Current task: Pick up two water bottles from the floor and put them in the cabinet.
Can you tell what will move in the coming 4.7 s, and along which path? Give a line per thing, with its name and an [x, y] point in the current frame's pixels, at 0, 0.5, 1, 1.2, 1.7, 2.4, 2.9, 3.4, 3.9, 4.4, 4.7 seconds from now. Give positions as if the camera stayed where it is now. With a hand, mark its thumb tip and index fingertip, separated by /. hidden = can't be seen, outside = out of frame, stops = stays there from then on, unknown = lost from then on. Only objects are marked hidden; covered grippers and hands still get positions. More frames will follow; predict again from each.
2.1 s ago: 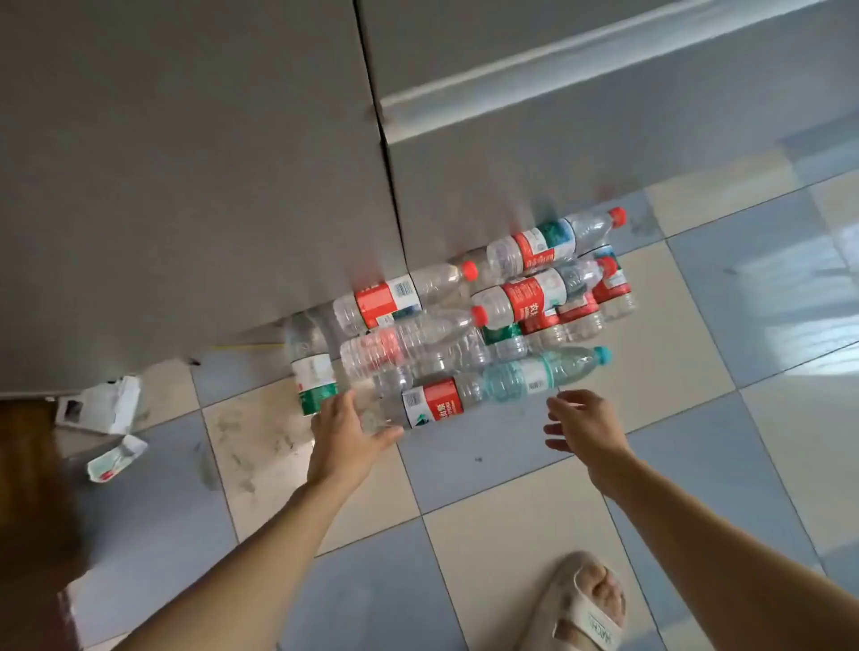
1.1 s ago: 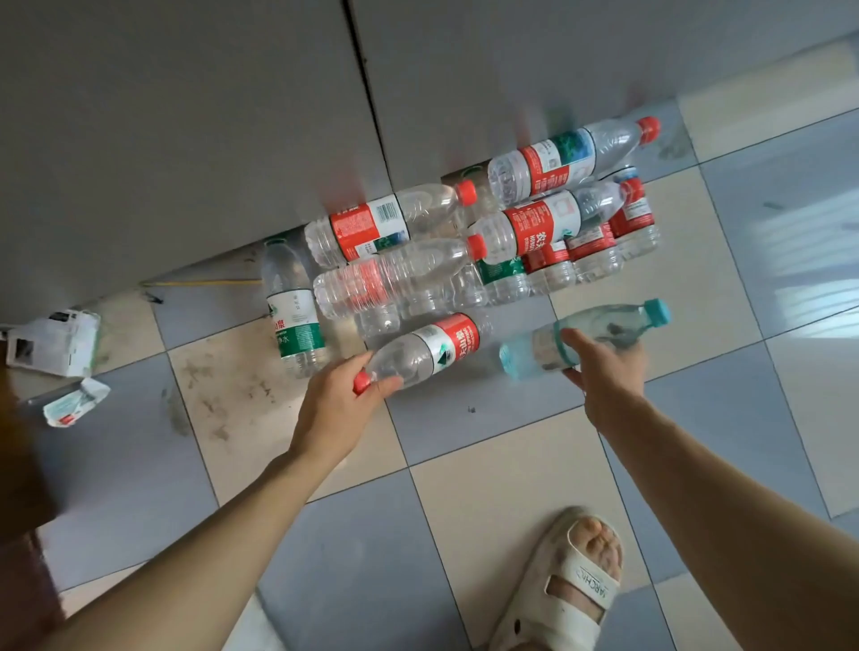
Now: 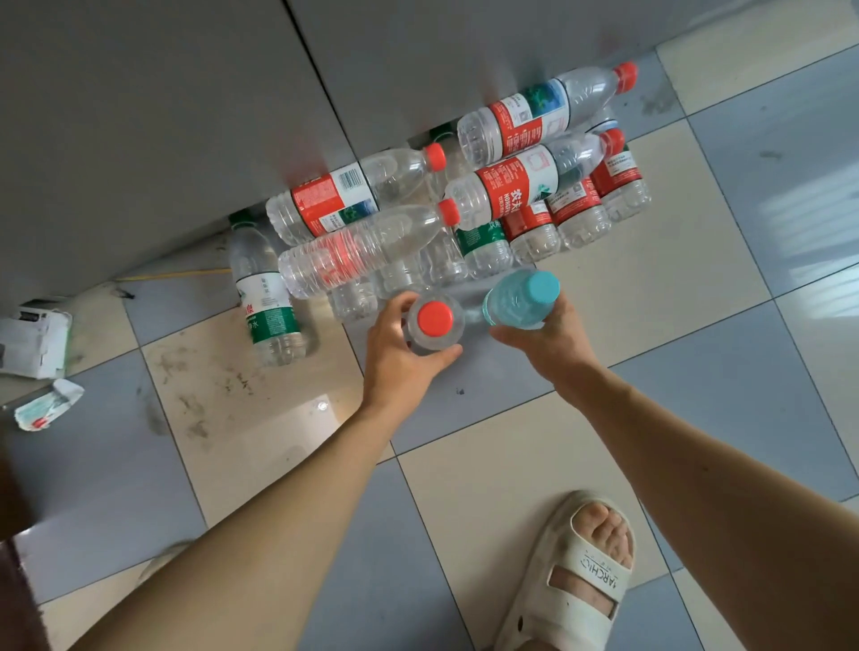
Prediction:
red-label water bottle: [434, 323] [410, 318] hidden hidden hidden hidden hidden hidden hidden hidden hidden
teal water bottle: [519, 299] [547, 301] hidden hidden hidden hidden hidden hidden hidden hidden hidden
left hand: [463, 351]/[427, 300] [442, 351]/[401, 295] unknown
right hand: [495, 334]/[514, 286] [510, 344]/[533, 287] unknown

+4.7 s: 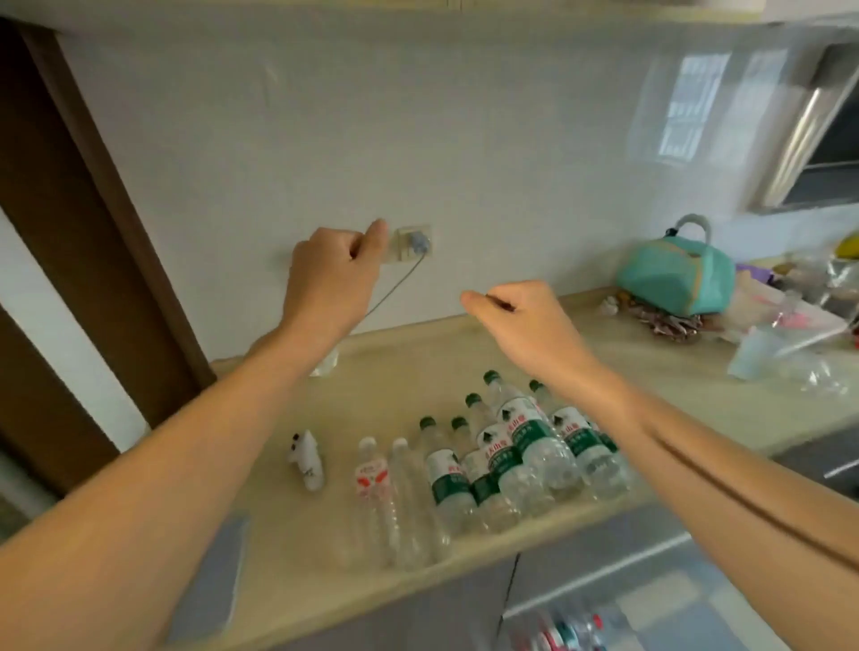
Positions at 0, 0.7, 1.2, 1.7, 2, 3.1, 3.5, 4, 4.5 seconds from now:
left hand: [380, 217]/[367, 282] [528, 605]/[531, 645] outside outside outside outside outside outside outside
right hand: [464, 295]/[507, 327] [628, 645]/outside outside outside outside outside outside outside outside

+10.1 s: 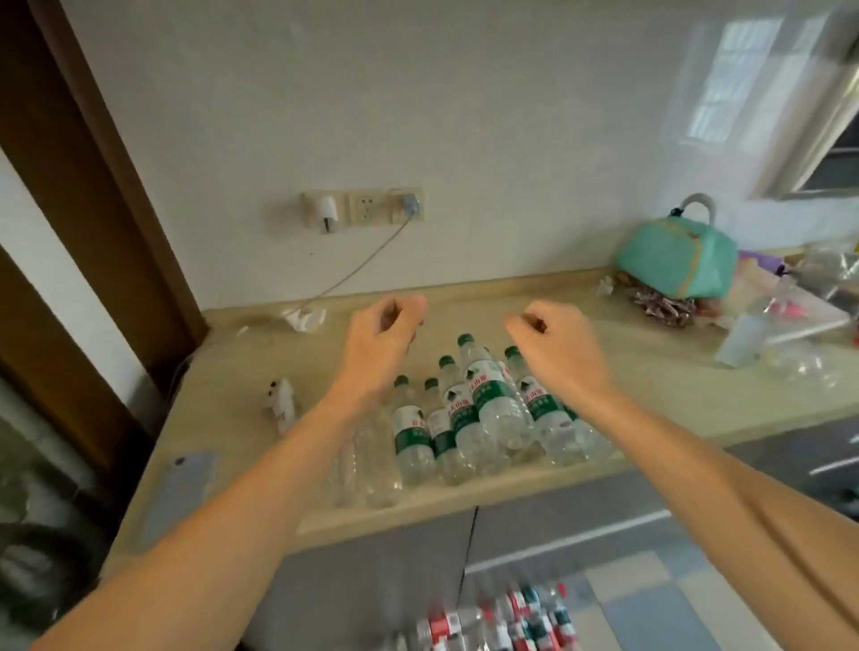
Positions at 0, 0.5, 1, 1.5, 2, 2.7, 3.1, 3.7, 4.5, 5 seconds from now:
red-label water bottle: [451, 624] [451, 624] [451, 624] [451, 624] [454, 631] outside outside outside outside outside
red-label water bottle: [532, 599] [532, 599] [532, 599] [532, 599] [531, 612] [547, 644] [546, 642] outside outside outside
left hand: [420, 296]/[418, 329] [460, 563]/[443, 568] [492, 629]/[478, 616] [475, 633]/[462, 620] outside/[459, 634] outside/[488, 638] outside/[488, 648] outside outside outside
right hand: [506, 317]/[528, 347] [551, 557]/[558, 582] [547, 615]/[542, 618] [520, 621]/[525, 606] [517, 644]/[523, 615] [558, 627]/[558, 636] [552, 631]/[563, 628] outside outside outside

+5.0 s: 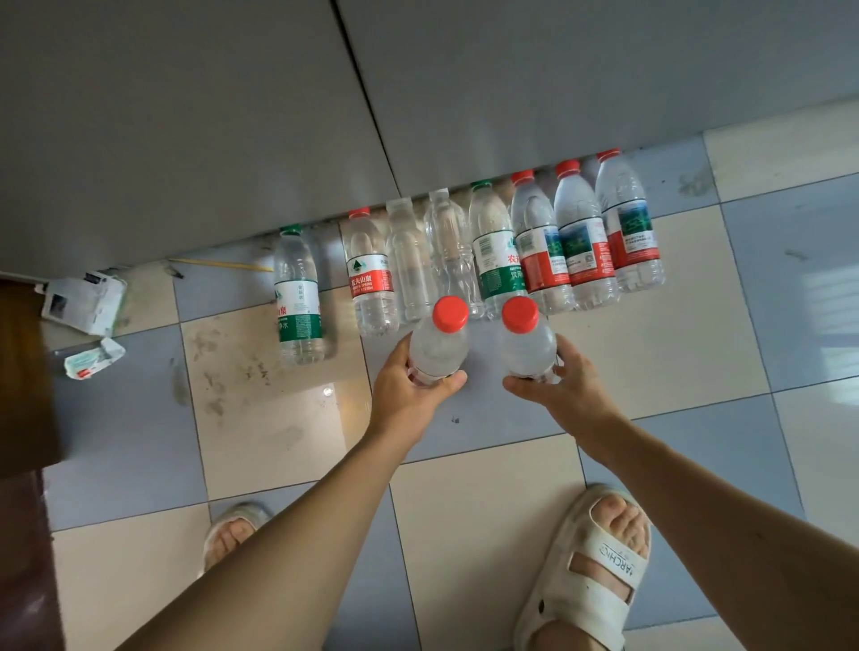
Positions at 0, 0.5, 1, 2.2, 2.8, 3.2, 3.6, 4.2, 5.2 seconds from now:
red-label water bottle: [439, 342] [191, 81] hidden hidden hidden hidden hidden hidden hidden
red-label water bottle: [526, 341] [608, 46] hidden hidden hidden hidden hidden hidden hidden
left hand: [462, 378]/[432, 339] [380, 255]/[300, 168] unknown
right hand: [506, 385]/[522, 341] [487, 284]/[534, 152] unknown

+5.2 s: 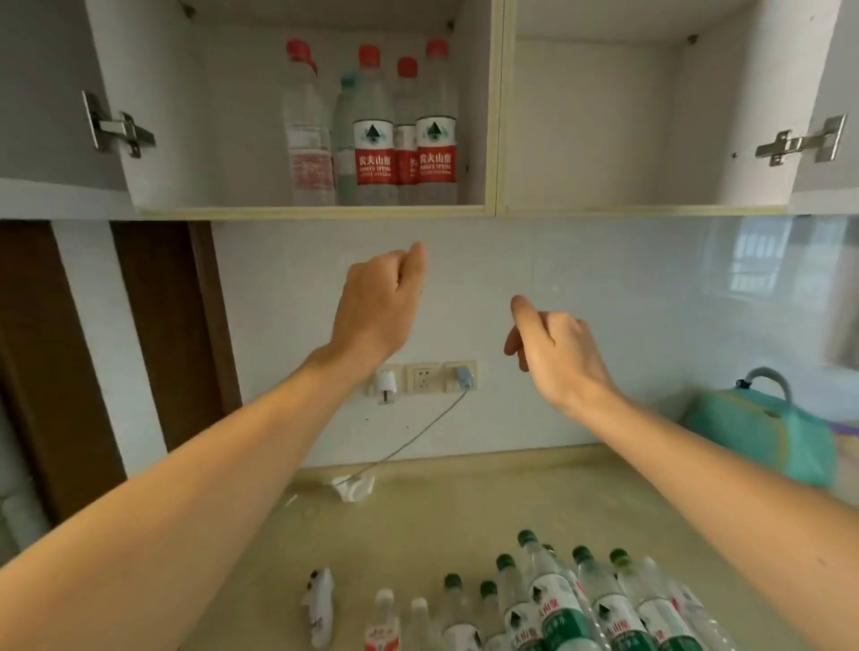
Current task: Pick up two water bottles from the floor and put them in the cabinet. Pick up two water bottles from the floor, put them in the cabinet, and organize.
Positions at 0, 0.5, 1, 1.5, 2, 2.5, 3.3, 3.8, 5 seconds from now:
left hand: [419, 240]/[407, 298] [484, 605]/outside outside outside outside outside outside outside outside
right hand: [520, 295]/[512, 355] outside outside outside outside outside outside outside outside

